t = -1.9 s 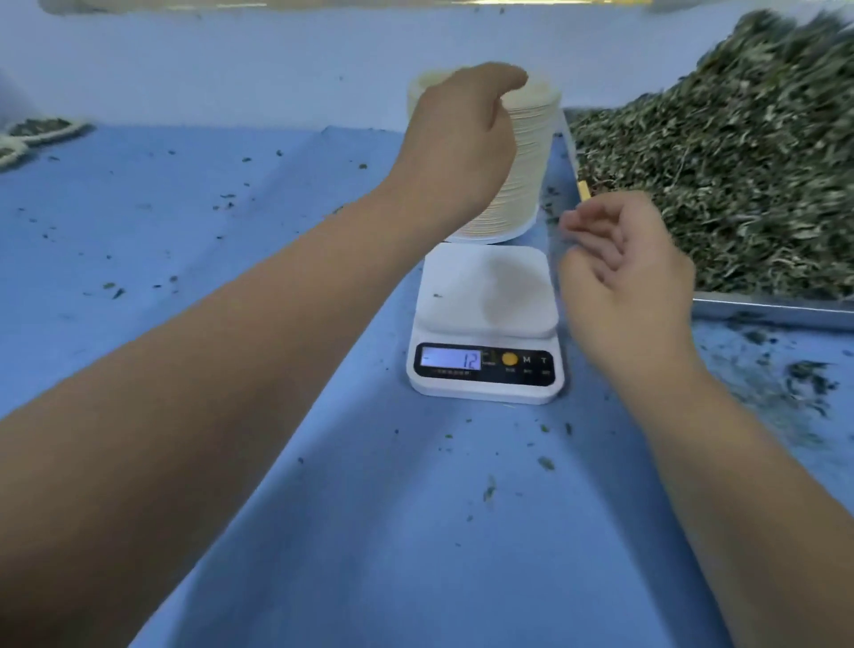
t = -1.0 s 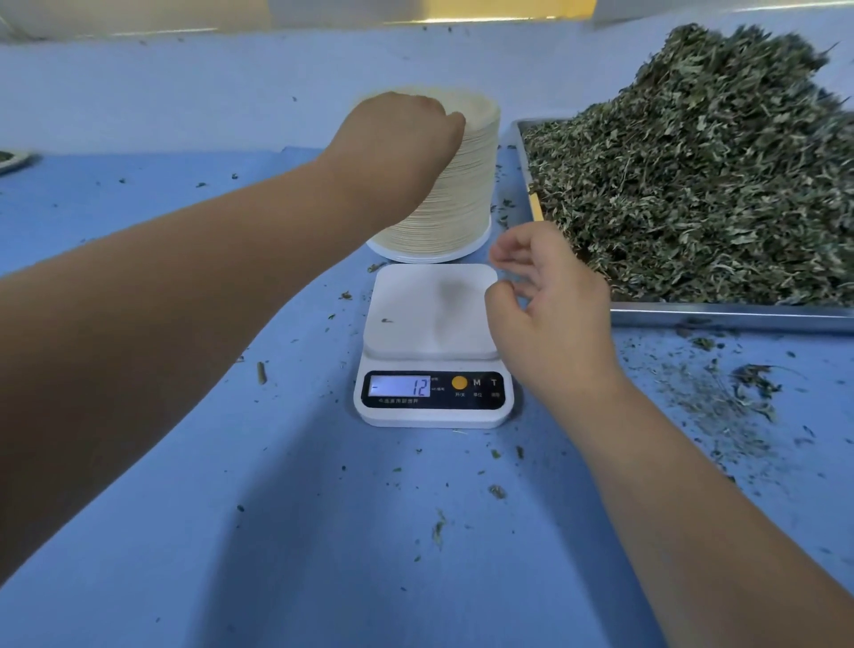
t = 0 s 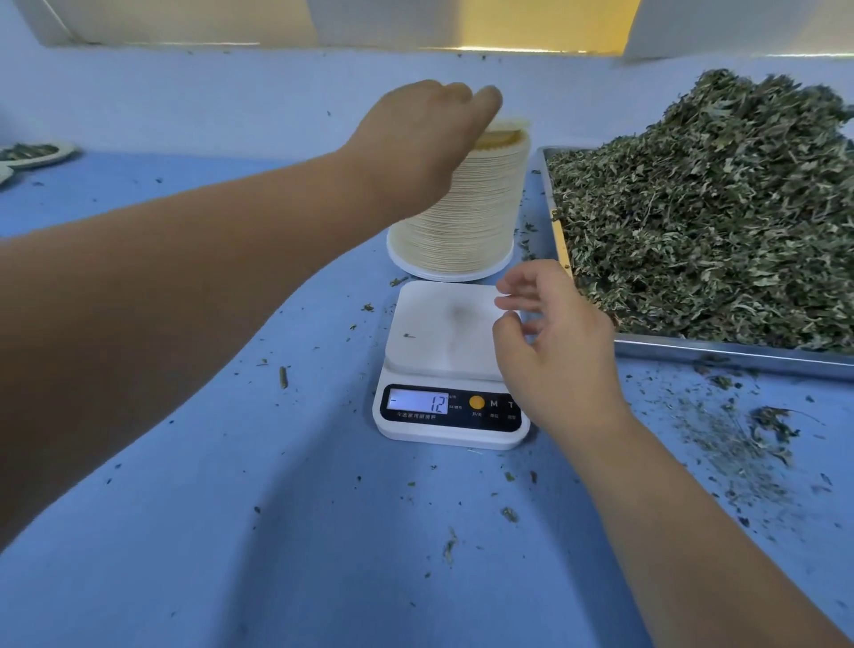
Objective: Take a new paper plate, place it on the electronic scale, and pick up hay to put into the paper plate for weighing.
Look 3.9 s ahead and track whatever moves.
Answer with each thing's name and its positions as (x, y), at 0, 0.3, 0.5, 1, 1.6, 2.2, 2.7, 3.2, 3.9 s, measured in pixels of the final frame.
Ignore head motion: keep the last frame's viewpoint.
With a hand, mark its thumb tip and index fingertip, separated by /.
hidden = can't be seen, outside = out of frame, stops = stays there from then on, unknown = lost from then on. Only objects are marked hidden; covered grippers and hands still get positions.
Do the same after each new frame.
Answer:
beige paper plate: (474, 123) (475, 126) (489, 213) (464, 303) (452, 320) stops
left hand: (425, 137)/(467, 104) (380, 148)/(405, 139) (386, 231)/(411, 224) (369, 305)/(370, 272) (347, 291)/(366, 280) (360, 263)/(379, 263) (370, 274)/(419, 296) (361, 266)/(382, 263) (371, 269)/(398, 282)
right hand: (515, 316)/(504, 282) (521, 312)/(514, 286) (591, 255)/(547, 267) (535, 301)/(529, 310) (546, 281)/(528, 295) (542, 286)/(525, 302) (547, 333)/(543, 250) (559, 299)/(584, 310) (544, 262)/(591, 273)

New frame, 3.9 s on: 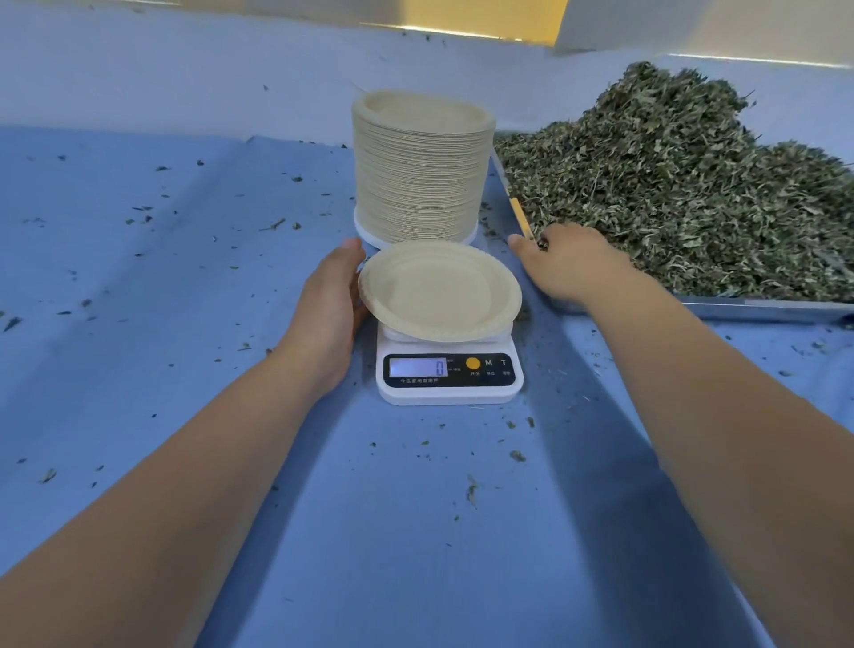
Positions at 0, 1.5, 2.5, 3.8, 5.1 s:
left hand: (359, 243)/(398, 250) (359, 245)/(391, 244) (369, 254)/(377, 278) (366, 251)/(378, 271) (365, 257)/(367, 264)
right hand: (514, 234)/(550, 244) (557, 250)/(574, 271) (540, 243)/(568, 280) (503, 185)/(523, 231) (542, 257)/(569, 297)

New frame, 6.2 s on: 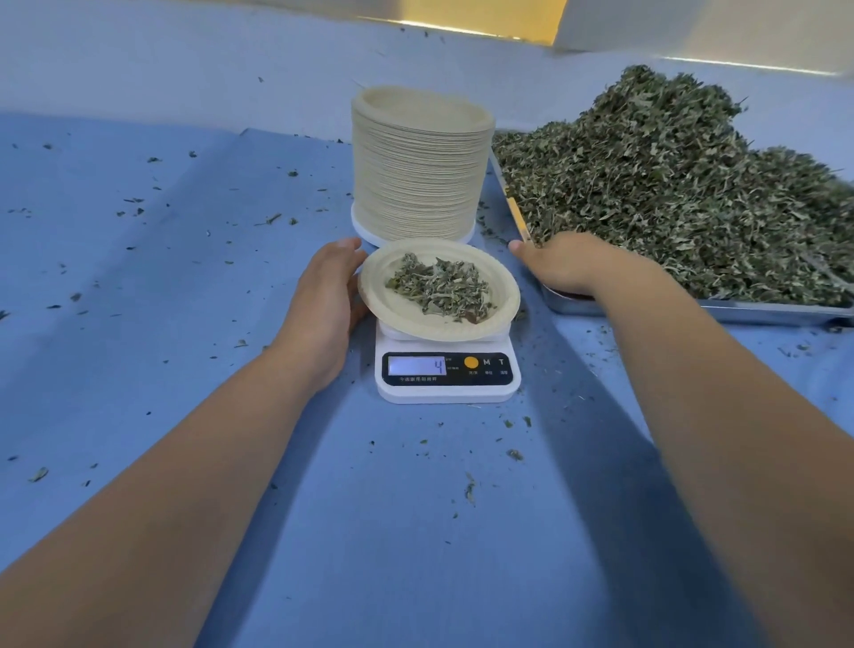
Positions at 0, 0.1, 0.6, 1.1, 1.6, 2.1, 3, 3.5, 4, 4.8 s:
beige paper plate: (439, 290) (439, 290) (439, 290) (439, 290) (439, 290) (439, 290) (439, 290) (439, 290) (439, 290) (418, 282)
handful of dried green hay: (442, 286) (442, 286) (442, 286) (442, 286) (442, 286) (442, 286) (442, 286) (442, 286) (442, 286) (420, 272)
left hand: (350, 246)/(360, 238) (351, 246)/(363, 237) (356, 251)/(371, 250) (358, 249)/(376, 260) (364, 253)/(383, 260) (361, 249)/(385, 254) (364, 254)/(389, 257) (368, 257)/(388, 258) (367, 255)/(387, 257) (357, 253)/(382, 260)
right hand: (510, 238)/(546, 264) (516, 244)/(559, 285) (513, 250)/(556, 287) (530, 251)/(566, 291) (561, 240)/(577, 270) (404, 210)/(435, 245) (574, 265)/(552, 257) (568, 263)/(559, 275) (534, 267)/(565, 309) (480, 248)/(493, 265)

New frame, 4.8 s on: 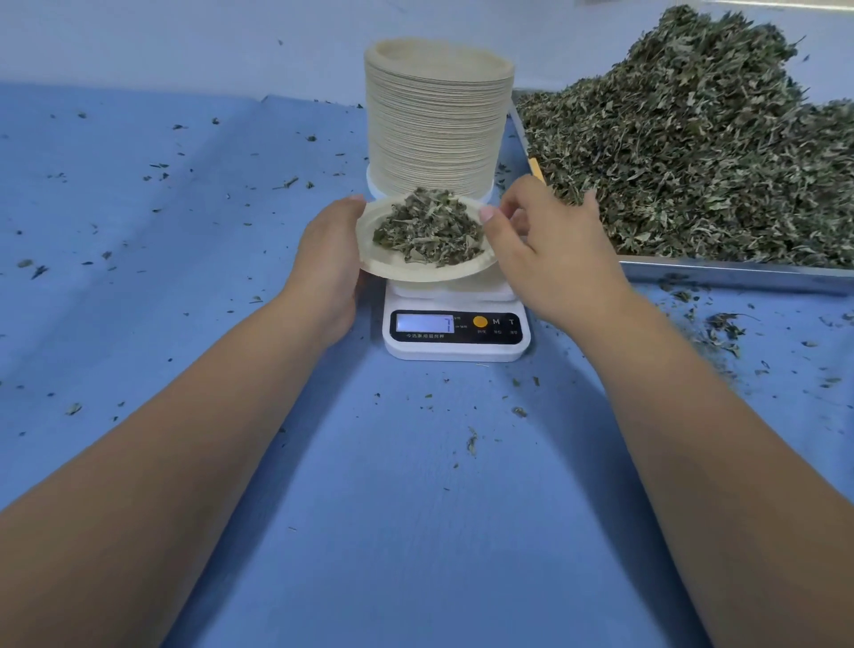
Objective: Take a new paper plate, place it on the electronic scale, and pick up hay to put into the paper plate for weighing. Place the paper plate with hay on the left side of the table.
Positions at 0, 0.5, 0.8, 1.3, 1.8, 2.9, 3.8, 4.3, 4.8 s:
beige paper plate: (428, 239) (282, 254) (139, 280) (51, 304) outside outside outside outside outside
handful of dried green hay: (430, 228) (278, 245) (130, 271) outside outside outside outside outside outside
left hand: (367, 209)/(392, 216) (181, 234)/(200, 205) (2, 278)/(19, 239) outside outside outside outside outside outside
right hand: (492, 202)/(506, 222) (306, 308)/(319, 277) (138, 339)/(181, 243) outside outside outside outside outside outside

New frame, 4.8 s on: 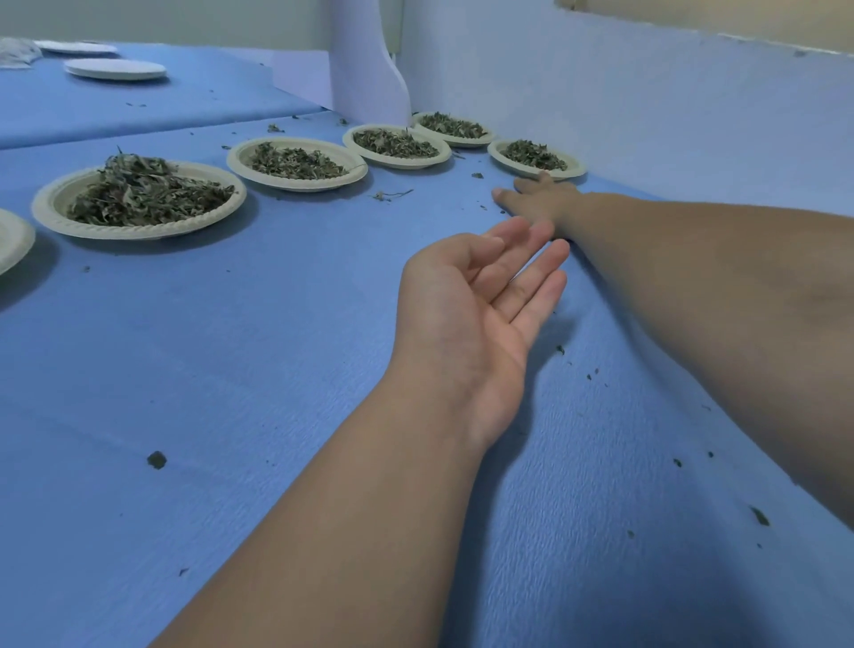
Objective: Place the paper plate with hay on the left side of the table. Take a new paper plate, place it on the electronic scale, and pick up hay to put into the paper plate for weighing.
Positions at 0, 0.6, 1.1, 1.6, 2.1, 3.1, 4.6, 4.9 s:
left hand: (499, 260)/(526, 231) (544, 294)/(574, 275) (634, 385)/(612, 380) unknown
right hand: (494, 195)/(518, 186) (530, 224)/(559, 207) (711, 413)/(707, 352) unknown

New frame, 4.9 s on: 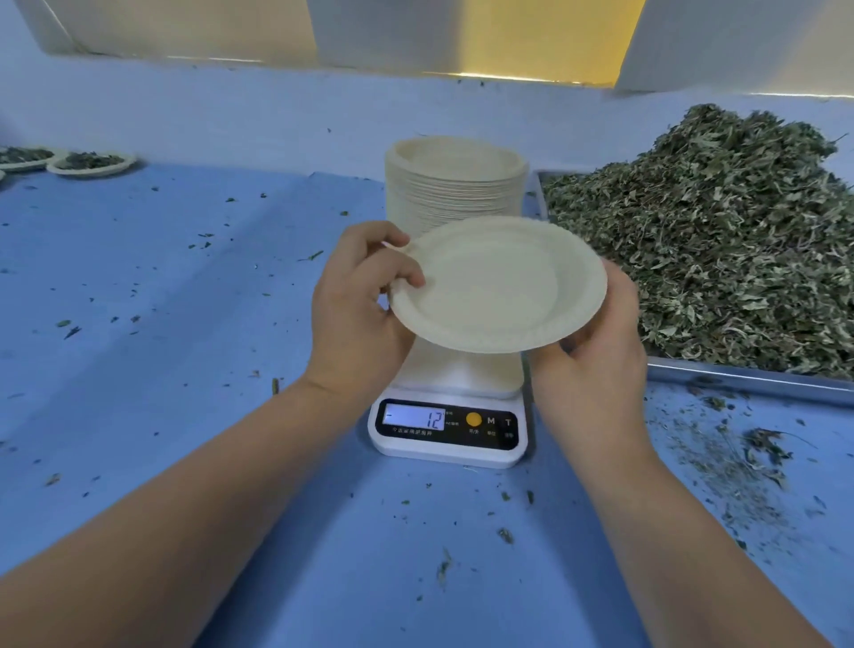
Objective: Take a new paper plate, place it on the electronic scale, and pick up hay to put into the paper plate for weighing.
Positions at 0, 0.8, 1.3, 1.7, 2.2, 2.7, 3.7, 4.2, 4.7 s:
beige paper plate: (498, 283) (456, 339) stops
left hand: (411, 297)/(416, 288) (364, 320)/(371, 276) (350, 295)/(379, 286) (357, 297)/(388, 294) (357, 296)/(390, 296) (358, 295)/(391, 297) (350, 282)/(371, 281) (351, 283)/(372, 280) (356, 287)/(379, 285)
right hand: (530, 322)/(584, 258) (546, 364)/(516, 324) (574, 350)/(548, 298) (548, 339)/(534, 299) (546, 346)/(531, 302) (545, 345)/(530, 301) (579, 268)/(567, 253) (549, 252)/(559, 275) (577, 284)/(595, 321)

